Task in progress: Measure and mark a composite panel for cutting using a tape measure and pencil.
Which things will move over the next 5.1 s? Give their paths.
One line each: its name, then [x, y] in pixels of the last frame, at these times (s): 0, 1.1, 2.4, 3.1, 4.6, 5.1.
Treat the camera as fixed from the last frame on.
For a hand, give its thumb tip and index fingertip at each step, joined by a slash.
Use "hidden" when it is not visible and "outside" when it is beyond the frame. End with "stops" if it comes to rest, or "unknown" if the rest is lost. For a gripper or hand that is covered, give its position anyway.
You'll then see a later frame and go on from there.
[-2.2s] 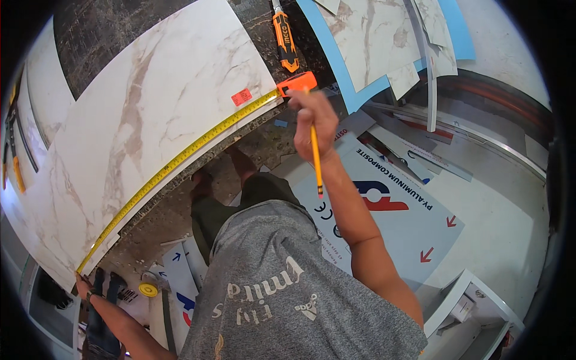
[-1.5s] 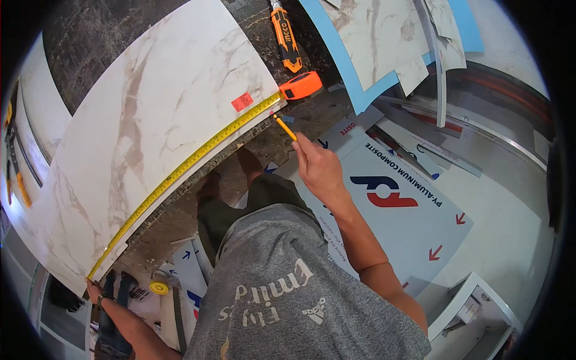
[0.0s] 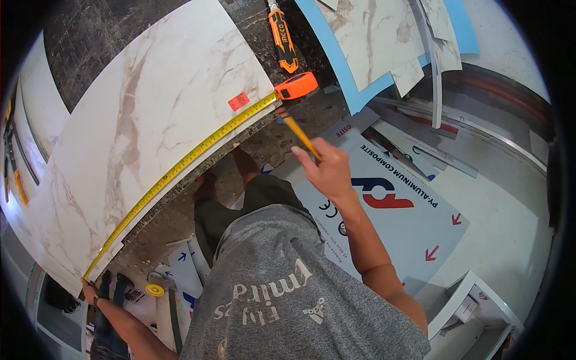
orange tape measure: [296, 86] [330, 91] [286, 97] [278, 108] [281, 107] [282, 105]
yellow pencil: [303, 138] [283, 154] [299, 149] [297, 146] hidden [310, 149]
left hand: [76, 277]/[85, 274] [99, 299]/[104, 297] [78, 272]/[84, 270] [77, 269]/[81, 268] [79, 269]/[83, 269] [82, 269]/[85, 269]
right hand: [302, 145]/[306, 148] [277, 125]/[274, 116] [277, 122]/[280, 118] [270, 121]/[276, 121] unknown

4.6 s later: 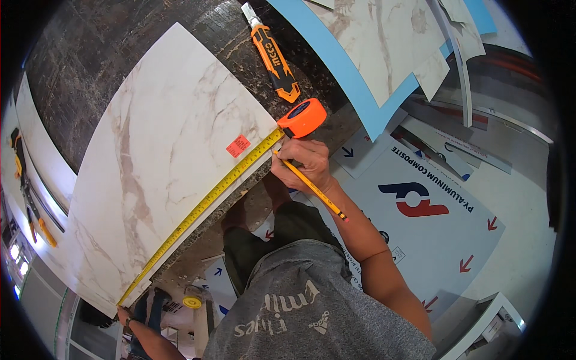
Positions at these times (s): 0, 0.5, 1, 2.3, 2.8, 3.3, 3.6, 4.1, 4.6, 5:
orange tape measure: [302, 118] [303, 116] [303, 105] [234, 223] [129, 58] [206, 8] [212, 7] [263, 17] [261, 37] [253, 49]
yellow pencil: hidden [325, 193] [313, 153] [322, 113] [256, 18] [220, 31] [214, 33] [230, 39] [222, 69] [215, 74]
left hand: [113, 294]/[117, 293] [115, 293]/[119, 292] [118, 291]/[121, 289] [108, 293]/[109, 292] [73, 257]/[74, 259] [69, 260]/[74, 258] [74, 259]/[73, 258] [73, 262]/[72, 261] [69, 262]/[68, 259] [68, 260]/[66, 255]

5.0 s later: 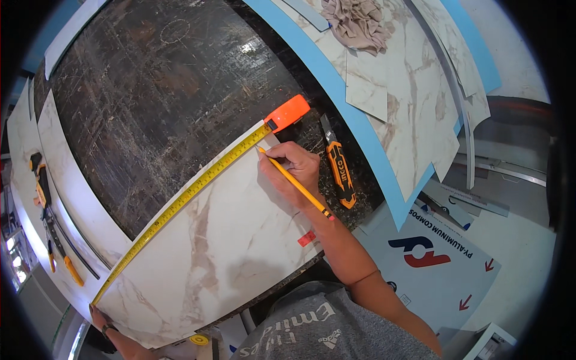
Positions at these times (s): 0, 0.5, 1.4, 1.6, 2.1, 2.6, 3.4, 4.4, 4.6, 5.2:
orange tape measure: [287, 113] [287, 114] [288, 113] [290, 114] [291, 108] [277, 128] [300, 353] [373, 280] [431, 120] [430, 82]
yellow pencil: [296, 183] [293, 183] [293, 183] [294, 184] [325, 178] [296, 131] [340, 262] [369, 287] [423, 135] [471, 156]
left hand: [91, 294]/[87, 288] [91, 292]/[87, 284] [91, 291]/[87, 283] [91, 292]/[86, 283] [88, 294]/[83, 285] [80, 307]/[73, 296] [90, 356]/[81, 348] [209, 323]/[198, 307] [205, 293]/[195, 281] [240, 257]/[211, 258]
right hand: [265, 158]/[269, 159] [265, 159]/[268, 159] [266, 159]/[268, 159] [266, 159]/[268, 160] [300, 138]/[305, 128] [276, 116]/[296, 97] [309, 253]/[340, 238] [354, 281]/[382, 271] [418, 122]/[434, 119] [471, 148]/[481, 150]

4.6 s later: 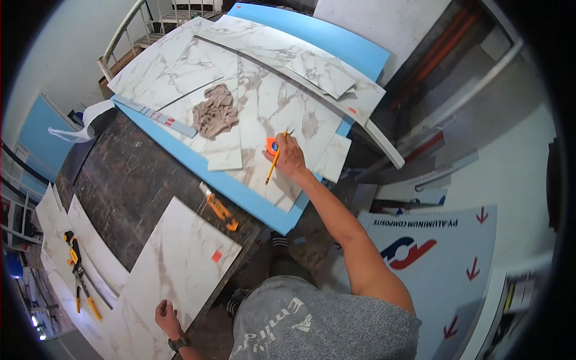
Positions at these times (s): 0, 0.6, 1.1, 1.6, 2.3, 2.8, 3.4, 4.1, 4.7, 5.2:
orange tape measure: [273, 146] [283, 117] stops
yellow pencil: [275, 158] [379, 140] [386, 157] [383, 177] [347, 273] [333, 313] [347, 322] [329, 318] [296, 299] [292, 303]
long aluminum straightedge bar: [306, 83] [306, 83] [311, 79] [308, 92] [260, 176] [207, 231] [210, 232] [216, 238] [207, 227] [199, 239]
left hand: [171, 302]/[168, 298] [200, 286]/[181, 288] [196, 286]/[177, 287] [198, 288]/[178, 290] [200, 271]/[179, 274] [183, 230]/[165, 228] [232, 236]/[196, 228] [205, 221]/[174, 214] [201, 219]/[175, 212] [196, 223]/[169, 216]
right hand: [266, 153]/[276, 143] [374, 134]/[386, 127] [383, 156]/[385, 147] [375, 185]/[371, 177] [339, 271]/[341, 257] [329, 312]/[329, 301] [341, 323]/[342, 313] [326, 318]/[326, 306] [293, 299]/[294, 284] [288, 305]/[287, 286]

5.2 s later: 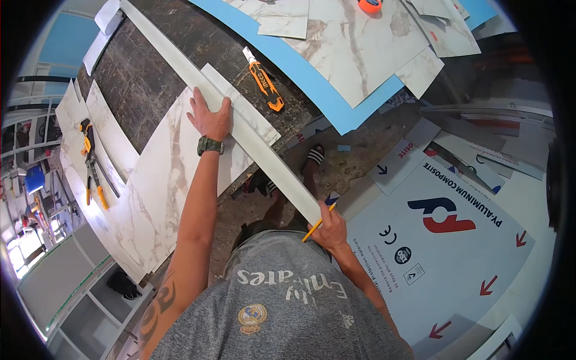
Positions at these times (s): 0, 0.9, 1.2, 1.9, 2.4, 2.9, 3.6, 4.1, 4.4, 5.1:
yellow pencil: [319, 223] [323, 222] [322, 221] [319, 223] [322, 218] [320, 220] [318, 216] [317, 216] [311, 210] [312, 209]
right hand: [314, 224]/[321, 201] [313, 227]/[320, 202] [315, 226]/[319, 202] [314, 224]/[317, 202] [320, 221]/[323, 198] [316, 218]/[323, 198] [311, 217]/[319, 195] [308, 216]/[319, 193] [301, 207]/[314, 186] [302, 208]/[313, 187]

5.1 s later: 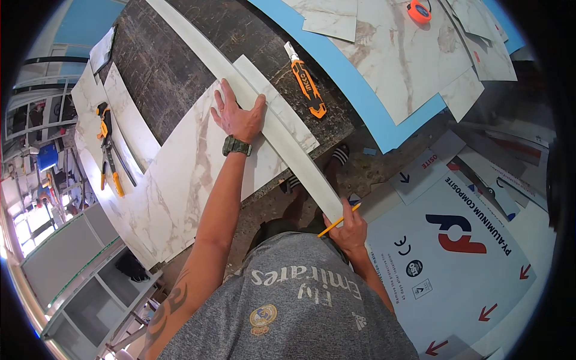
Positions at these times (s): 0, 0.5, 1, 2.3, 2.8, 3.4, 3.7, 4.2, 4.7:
yellow pencil: [339, 220] [338, 220] [337, 220] [336, 219] [336, 219] [428, 168] [408, 35] [394, 34] [394, 34]
orange and black utility knife: [307, 83] [307, 83] [307, 83] [307, 83] [307, 83] [307, 83] [307, 83] [302, 76] [293, 79]
right hand: [329, 218]/[343, 199] [328, 217]/[344, 197] [327, 219]/[341, 197] [325, 216]/[341, 197] [325, 217]/[341, 197] [411, 159]/[412, 172] [403, 46]/[415, 57] [302, 99]/[314, 89] [292, 99]/[300, 93]

